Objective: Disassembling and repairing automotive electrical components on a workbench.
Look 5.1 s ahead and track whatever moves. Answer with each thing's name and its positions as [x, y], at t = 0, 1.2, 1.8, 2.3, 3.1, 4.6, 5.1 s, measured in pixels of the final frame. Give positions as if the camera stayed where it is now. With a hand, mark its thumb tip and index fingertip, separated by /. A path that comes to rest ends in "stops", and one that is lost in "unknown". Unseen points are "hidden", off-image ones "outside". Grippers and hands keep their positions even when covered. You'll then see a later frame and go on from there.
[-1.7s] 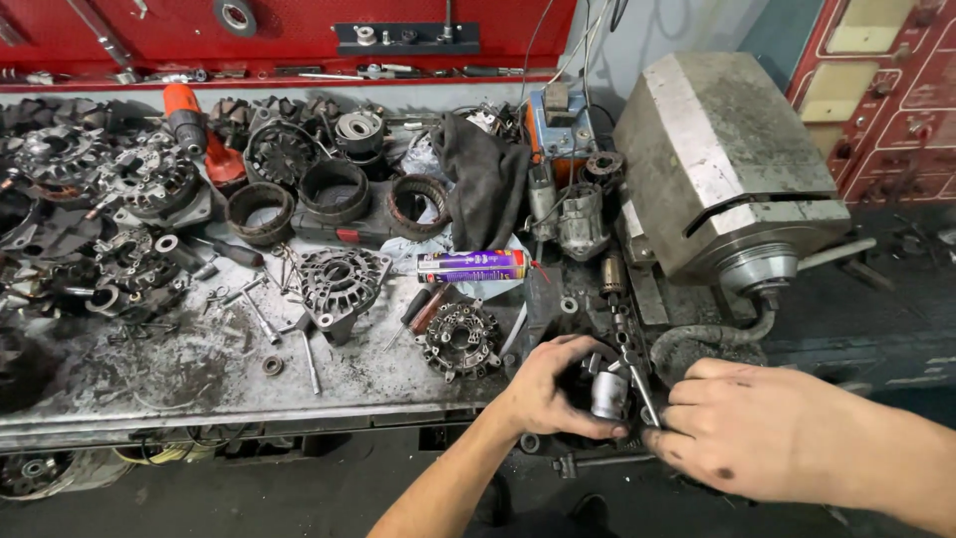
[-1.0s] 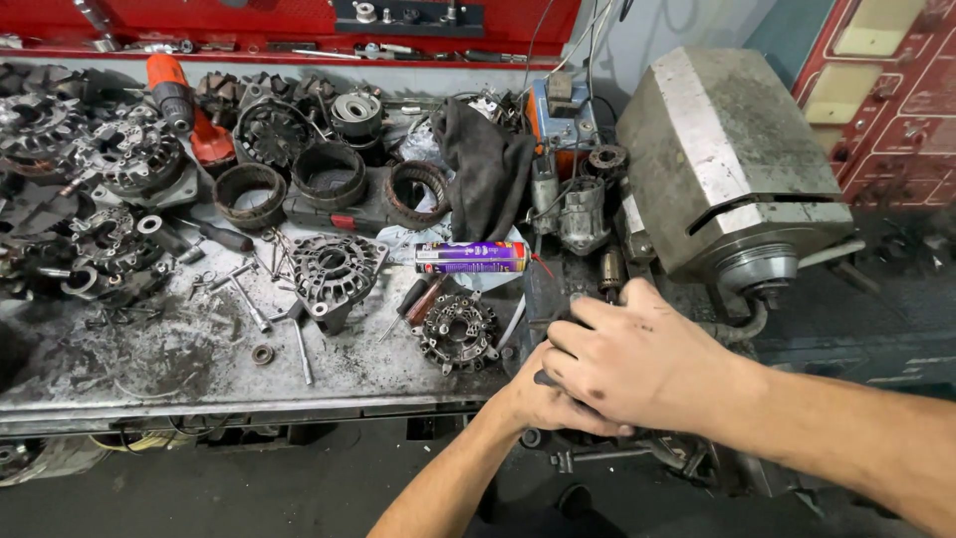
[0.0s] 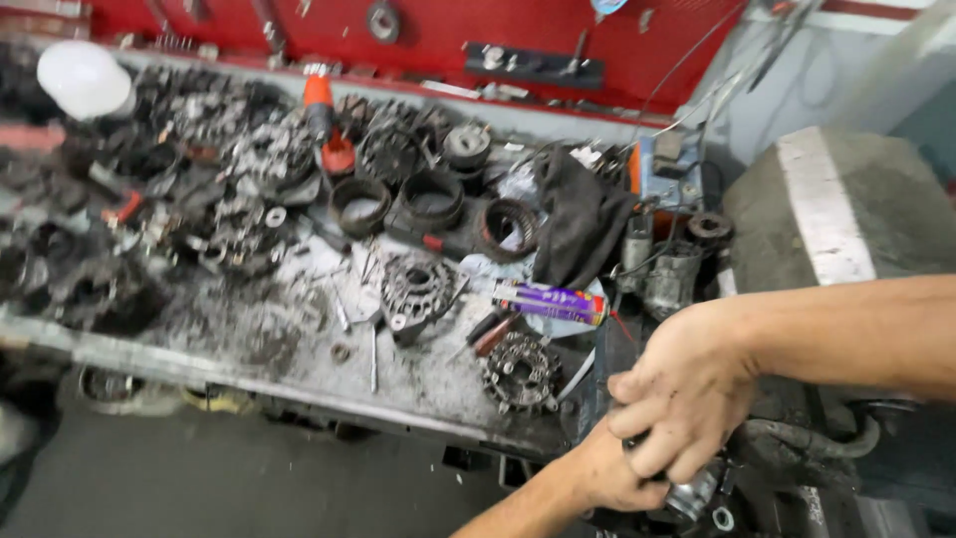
socket wrench with chrome socket and black grip: [689, 490] [669, 476] [678, 473] [705, 475] [696, 459] hidden hidden
small dark bearing puller: hidden [649, 470] [651, 438] [667, 461] [668, 441] [669, 478] hidden
left hand: [665, 481]/[695, 449] [650, 493]/[666, 458] [664, 470]/[671, 436] [649, 476]/[680, 428] [660, 465]/[678, 439] [672, 512]/[699, 473] outside/[692, 531]
right hand: [697, 433]/[681, 443] [718, 450]/[689, 415] [697, 467]/[750, 478] [742, 475]/[769, 483] [727, 473]/[769, 503] [716, 496]/[731, 488] [671, 487]/[676, 475]

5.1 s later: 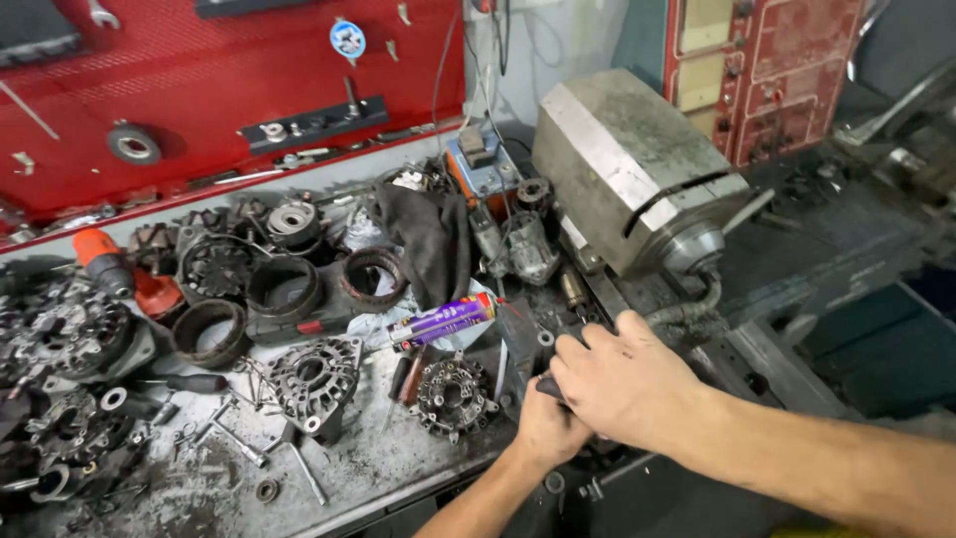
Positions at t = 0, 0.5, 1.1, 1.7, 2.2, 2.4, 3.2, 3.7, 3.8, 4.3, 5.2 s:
socket wrench with chrome socket and black grip: hidden [623, 374] [616, 374] [605, 399] [627, 394] [628, 387] [607, 400] [589, 427] [594, 421] [626, 401] [645, 388]
small dark bearing puller: hidden hidden [590, 377] [596, 376] [587, 384] [587, 381] [587, 382] hidden hidden hidden [615, 387]
left hand: [613, 429]/[613, 406] [616, 383]/[605, 349] [591, 393]/[601, 360] [592, 403]/[598, 360] [593, 401]/[600, 369] [590, 399]/[600, 369] [586, 402]/[598, 368] [587, 403]/[573, 403] [587, 404]/[575, 397] [609, 400]/[607, 370] [618, 399]/[620, 366]
right hand: [581, 383]/[579, 372] [653, 339]/[609, 345] [647, 349]/[616, 319] [593, 440]/[645, 388] [656, 470]/[605, 355] [680, 462]/[608, 360] [613, 391]/[627, 375] [575, 382]/[542, 371] [592, 389]/[554, 379] [659, 335]/[619, 355] [683, 367]/[662, 330]

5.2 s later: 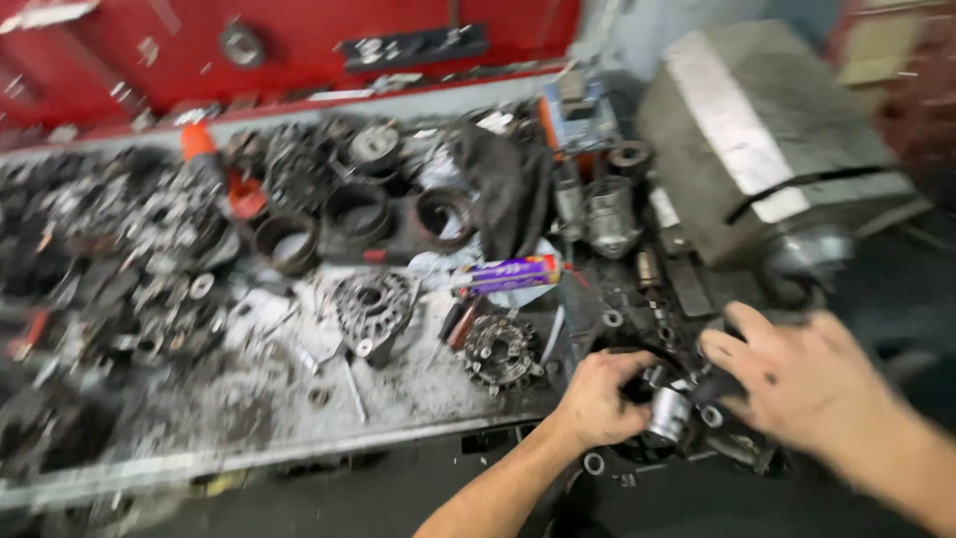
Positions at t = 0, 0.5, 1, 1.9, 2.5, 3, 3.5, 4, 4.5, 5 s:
socket wrench with chrome socket and black grip: [680, 400] [658, 436] [657, 444] [644, 460] [635, 470] [650, 459] [665, 448] [680, 437] [684, 436] [678, 426]
small dark bearing puller: [647, 392] [640, 396] [632, 404] [623, 420] [618, 430] [626, 420] [634, 409] [642, 399] [630, 427] hidden
left hand: [647, 405]/[658, 372] [633, 420]/[648, 369] [639, 424]/[653, 382] [643, 432]/[643, 406] [626, 443]/[627, 414] unknown
right hand: [730, 391]/[718, 347] [626, 454]/[726, 436] [683, 527]/[655, 414] [644, 379]/[654, 388] [669, 455]/[627, 424] [669, 307]/[651, 309] [696, 360]/[687, 354] [653, 466]/[743, 433] [665, 498]/[732, 412] [656, 453]/[680, 391]

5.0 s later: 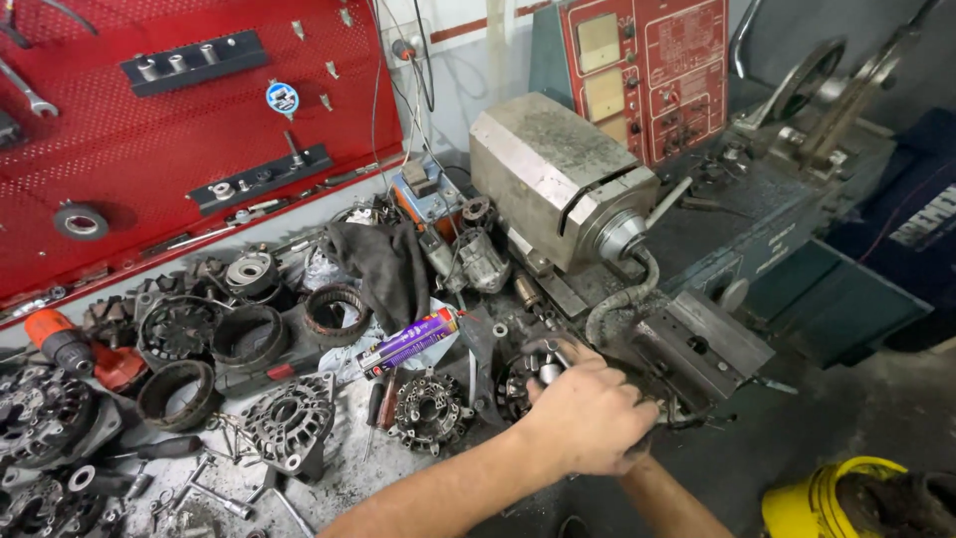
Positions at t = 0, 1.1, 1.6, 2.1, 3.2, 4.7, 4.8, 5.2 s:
socket wrench with chrome socket and black grip: [551, 369] hidden [561, 377] [547, 358] [543, 372] [548, 351] [552, 360] [560, 340]
small dark bearing puller: hidden hidden hidden [536, 371] hidden [542, 372] [544, 378] [549, 385]
left hand: [628, 449]/[631, 417] [594, 363]/[594, 311] [574, 340]/[574, 301] [575, 326]/[598, 283] [579, 438]/[564, 414] [540, 325]/[551, 275] [493, 286]/[524, 250] [575, 210]/[619, 202]
right hand: [547, 399]/[543, 343] [528, 377]/[522, 353] [527, 370]/[532, 354] [532, 395]/[534, 350] [536, 392]/[534, 370] [536, 391]/[566, 326] [537, 395]/[556, 327] [546, 408]/[568, 342]

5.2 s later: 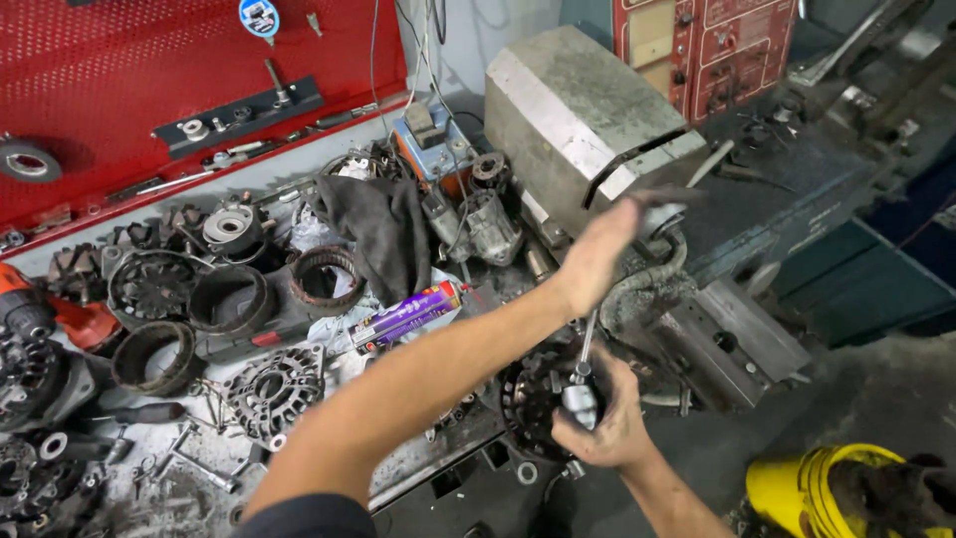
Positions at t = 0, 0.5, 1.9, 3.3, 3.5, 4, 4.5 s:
socket wrench with chrome socket and black grip: [586, 351] [568, 359] [579, 375] [582, 376] [576, 373] [567, 371] [597, 336]
small dark bearing puller: [566, 393] hidden [569, 387] [547, 377] [546, 382] [545, 379] [553, 371]
left hand: [623, 204]/[674, 193] [649, 535]/outside [538, 307]/[561, 239] [585, 430]/[561, 349] [581, 421]/[555, 355] [585, 417]/[561, 366] [587, 421]/[560, 349]
right hand: [561, 417]/[592, 348] [570, 383]/[551, 384] [551, 390]/[562, 360] [658, 433]/[573, 360] [666, 392]/[579, 353] [526, 322]/[560, 321] [629, 311]/[637, 318]

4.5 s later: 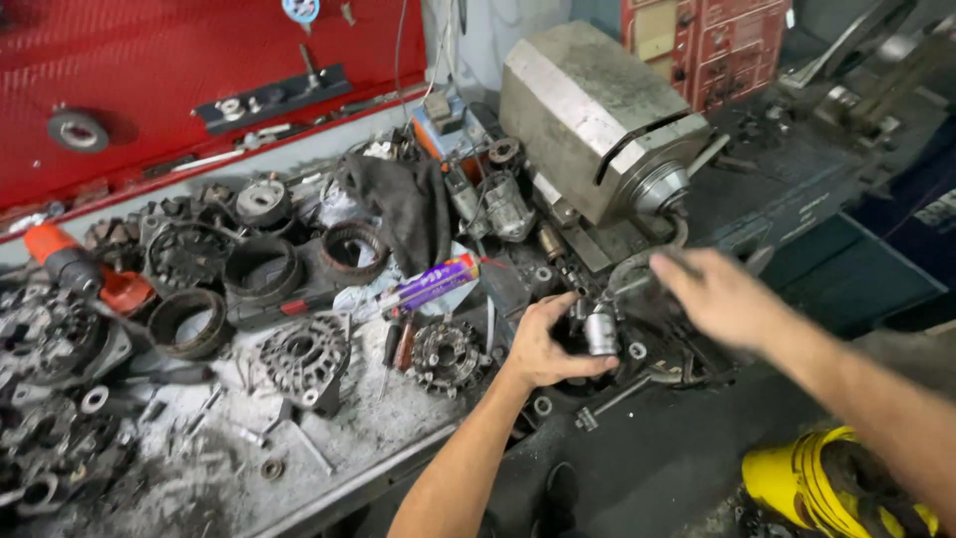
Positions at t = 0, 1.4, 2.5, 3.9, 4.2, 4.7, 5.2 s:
socket wrench with chrome socket and black grip: [621, 291] [632, 317] [604, 294] hidden hidden hidden hidden
small dark bearing puller: [580, 324] [577, 328] [576, 325] [398, 469] [404, 480] [424, 425] [383, 412]
slim steel T-handle wrench: [534, 295] [534, 295] [534, 295] [534, 295] [527, 285] [575, 262] [529, 439]
left hand: [612, 367]/[585, 307] [597, 367]/[588, 311] [606, 368]/[582, 315] [350, 450]/[395, 444] [359, 475]/[405, 459] [377, 418]/[417, 407] [340, 406]/[377, 387]
right hand: [654, 263]/[657, 277] [667, 339]/[672, 341] [610, 252]/[634, 241] [590, 331]/[585, 310] [564, 310]/[548, 299] [582, 271]/[588, 263] [568, 454]/[578, 451]

